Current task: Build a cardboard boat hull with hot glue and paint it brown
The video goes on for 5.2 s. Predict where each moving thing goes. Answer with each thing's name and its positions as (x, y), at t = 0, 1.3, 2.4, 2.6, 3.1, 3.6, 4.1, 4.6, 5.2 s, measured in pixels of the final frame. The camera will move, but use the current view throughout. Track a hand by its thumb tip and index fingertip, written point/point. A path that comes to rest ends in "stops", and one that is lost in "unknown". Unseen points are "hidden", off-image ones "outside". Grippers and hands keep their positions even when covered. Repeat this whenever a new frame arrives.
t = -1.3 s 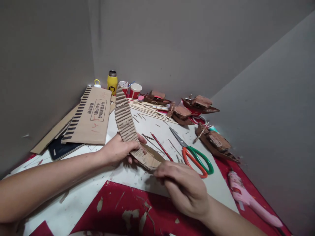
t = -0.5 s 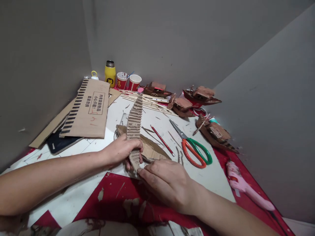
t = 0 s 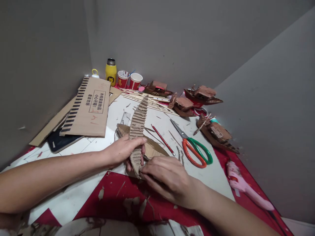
leaf-shaped corrugated cardboard piece: (137, 134) (138, 135) (141, 124) (141, 126) (141, 126) (138, 128) (152, 152) (150, 150) (155, 151)
left hand: (147, 140)/(146, 151) (147, 131)/(146, 153) (143, 129)/(147, 149) (145, 132)/(145, 152) (144, 131)/(149, 147) (132, 116)/(151, 136) (162, 153)/(163, 159) (156, 141)/(159, 148) (155, 147)/(154, 157)
right hand: (145, 175)/(141, 175) (148, 174)/(142, 175) (140, 159)/(138, 157) (141, 157)/(139, 159) (139, 170)/(135, 173) (162, 147)/(160, 147) (161, 136)/(160, 146) (161, 132)/(157, 146) (155, 143)/(151, 144)

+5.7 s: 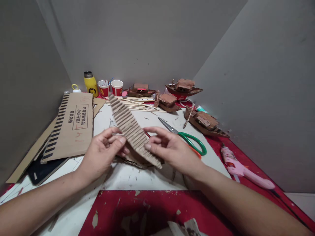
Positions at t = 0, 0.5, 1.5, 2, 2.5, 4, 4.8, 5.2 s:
leaf-shaped corrugated cardboard piece: (133, 132) (130, 145) (133, 157) (130, 157) (127, 142) (134, 173) (137, 166) (144, 146)
unpainted cardboard boat hull: (134, 158) (134, 158) (134, 156) (131, 156) (131, 141) (139, 170) (141, 163) (146, 146)
left hand: (127, 135)/(125, 133) (109, 116)/(110, 125) (117, 153)/(118, 149) (123, 149)/(123, 143) (123, 130)/(122, 125) (138, 148)/(141, 147) (138, 148)/(142, 143) (146, 162)/(143, 155)
right hand: (146, 145)/(142, 131) (147, 148)/(138, 142) (153, 145)/(148, 138) (149, 151)/(150, 148) (134, 151)/(135, 149) (139, 144)/(138, 150) (143, 140)/(142, 146) (153, 126)/(152, 128)

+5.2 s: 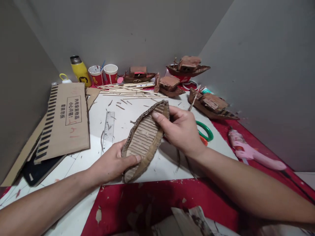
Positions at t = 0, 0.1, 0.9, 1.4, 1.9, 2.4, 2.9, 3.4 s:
leaf-shaped corrugated cardboard piece: (143, 138) (146, 134) (151, 126) (127, 124) (132, 154) (139, 169) (143, 175) (142, 176)
unpainted cardboard boat hull: (145, 140) (148, 136) (152, 126) (127, 125) (132, 153) (140, 169) (144, 176) (144, 177)
left hand: (146, 155)/(144, 147) (144, 155)/(142, 149) (136, 143)/(135, 146) (99, 113)/(97, 119) (121, 134)/(123, 139) (123, 142)/(127, 147) (126, 134)/(129, 139) (127, 136)/(131, 137)
right hand: (153, 114)/(152, 117) (157, 110)/(155, 112) (172, 102)/(169, 104) (144, 128)/(144, 118) (129, 141)/(126, 137) (129, 145)/(124, 151) (130, 142)/(128, 141) (129, 146)/(130, 149)

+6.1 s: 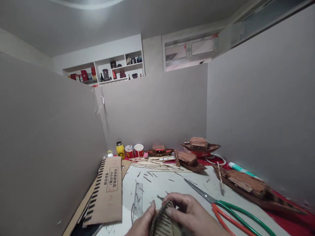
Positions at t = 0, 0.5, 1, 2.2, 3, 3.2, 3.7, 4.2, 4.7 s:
leaf-shaped corrugated cardboard piece: (164, 226) (168, 228) (177, 230) (175, 225) (175, 218) (176, 220) (175, 223) outside outside
unpainted cardboard boat hull: (164, 224) (168, 226) (176, 227) (175, 224) (175, 217) (176, 219) (174, 221) outside outside
right hand: (166, 210)/(163, 211) (166, 208)/(164, 209) (171, 203)/(175, 209) (175, 204)/(175, 203) (174, 195)/(173, 198) (174, 199)/(173, 200) (171, 202)/(169, 201) (170, 198)/(169, 202) (170, 193)/(165, 194)

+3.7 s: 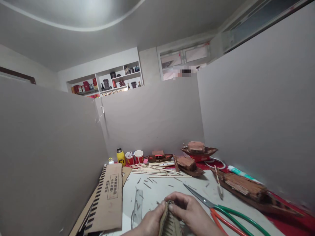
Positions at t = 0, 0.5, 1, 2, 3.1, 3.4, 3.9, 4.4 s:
leaf-shaped corrugated cardboard piece: (171, 227) outside outside (148, 203) (156, 210) (161, 213) outside outside
unpainted cardboard boat hull: (170, 225) outside outside (149, 204) (156, 211) (161, 215) outside outside
left hand: (165, 198)/(174, 215) (162, 201)/(181, 231) (160, 198)/(177, 220) (134, 171)/(149, 178) (144, 180)/(146, 177) (143, 186)/(142, 178) (144, 233)/(149, 234) (142, 232)/(145, 232)
right hand: (166, 206)/(165, 205) (166, 202)/(165, 207) (165, 197)/(161, 198) (156, 232)/(152, 223) (163, 223)/(153, 216) (177, 222)/(168, 220) (179, 230)/(172, 224) (216, 210)/(218, 208)

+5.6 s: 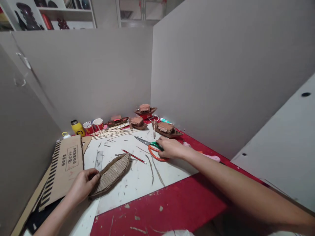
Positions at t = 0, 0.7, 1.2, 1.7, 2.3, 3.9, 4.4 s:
leaf-shaped corrugated cardboard piece: (111, 175) (103, 164) (109, 170) (112, 174) (116, 180) (111, 188) (124, 183)
unpainted cardboard boat hull: (112, 176) (104, 166) (109, 172) (112, 176) (116, 182) (116, 188) (123, 184)
scissors with orange and green handles: (153, 147) (156, 148) (147, 145) stops
pink hot glue gun: (207, 156) (198, 154) (192, 152) (194, 153) (192, 145) (127, 168) (135, 157)
left hand: (103, 175)/(100, 180) (96, 168)/(95, 172) (101, 172)/(99, 173) unknown
right hand: (158, 150)/(157, 146) (162, 152)/(157, 142) (192, 153)/(191, 149) (196, 155)/(195, 151) (193, 147)/(185, 151) (121, 177)/(110, 173) (126, 167)/(117, 163)

